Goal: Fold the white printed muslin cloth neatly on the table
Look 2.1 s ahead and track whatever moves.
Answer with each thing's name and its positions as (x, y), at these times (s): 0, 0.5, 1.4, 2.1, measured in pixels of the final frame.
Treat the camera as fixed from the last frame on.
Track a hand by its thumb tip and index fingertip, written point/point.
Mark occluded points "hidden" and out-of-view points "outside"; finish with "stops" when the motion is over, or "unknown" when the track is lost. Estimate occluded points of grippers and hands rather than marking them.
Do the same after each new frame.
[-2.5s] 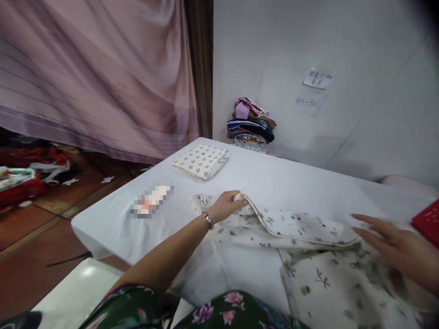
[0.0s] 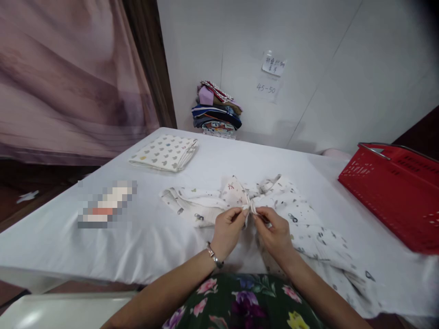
left hand: (248, 212)/(245, 224) (249, 216)/(247, 221) (243, 235)/(250, 229) (240, 237)/(248, 228)
right hand: (257, 216)/(255, 212) (253, 219)/(247, 214) (266, 190)/(261, 187) (314, 184)/(313, 184)

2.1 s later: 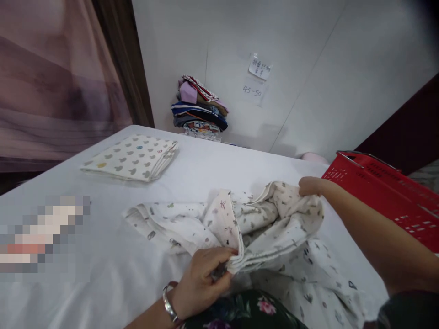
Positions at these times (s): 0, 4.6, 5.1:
white muslin cloth with small plant print: (264, 238) (242, 209) (245, 213)
left hand: (228, 270)/(238, 259) (149, 241)/(158, 232) (133, 265)/(148, 253)

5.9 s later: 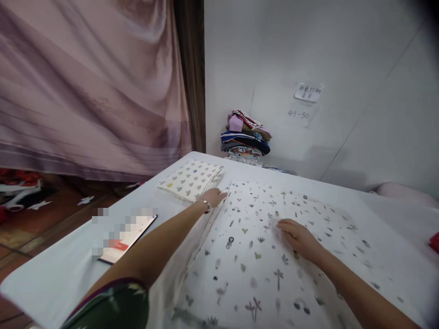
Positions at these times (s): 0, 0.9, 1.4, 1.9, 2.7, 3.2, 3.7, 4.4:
white muslin cloth with small plant print: (274, 249) (272, 253) (267, 247) (266, 245) (274, 243) (270, 245) (269, 240) (267, 237)
left hand: (227, 194)/(222, 199) (254, 213)/(250, 205) (225, 172)/(225, 174) (250, 203)/(250, 195) (251, 189)/(245, 180) unknown
right hand: (283, 230)/(275, 227) (267, 203)/(269, 196) (259, 205)/(260, 198) (259, 203)/(258, 194) (318, 206)/(311, 198) (313, 204)/(310, 200) (314, 189)/(313, 191) (306, 194)/(306, 191)

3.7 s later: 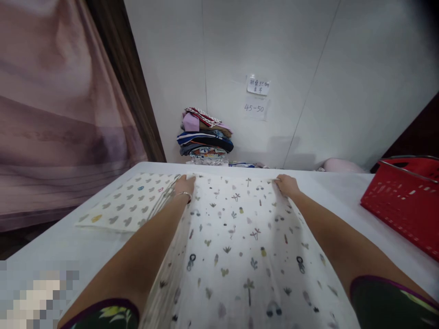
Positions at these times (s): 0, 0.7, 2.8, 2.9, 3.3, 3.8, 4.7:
white muslin cloth with small plant print: (244, 245) (241, 243) (265, 282) (261, 286) (269, 307) (255, 291) (249, 304)
right hand: (276, 181)/(276, 182) (271, 187)/(271, 183) outside/(398, 321) outside/(365, 313) outside outside outside

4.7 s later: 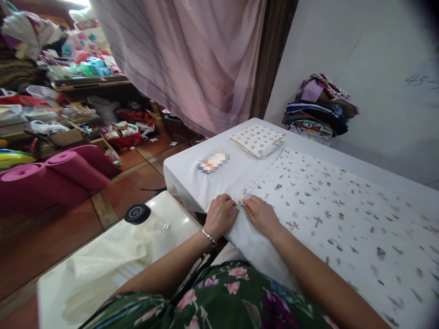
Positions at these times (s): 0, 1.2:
left hand: (237, 210)/(237, 207) (241, 200)/(237, 198)

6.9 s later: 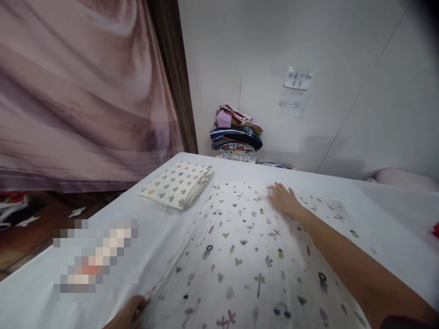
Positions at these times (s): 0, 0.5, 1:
right hand: (269, 196)/(271, 188) (227, 196)/(231, 186) (205, 218)/(209, 203)

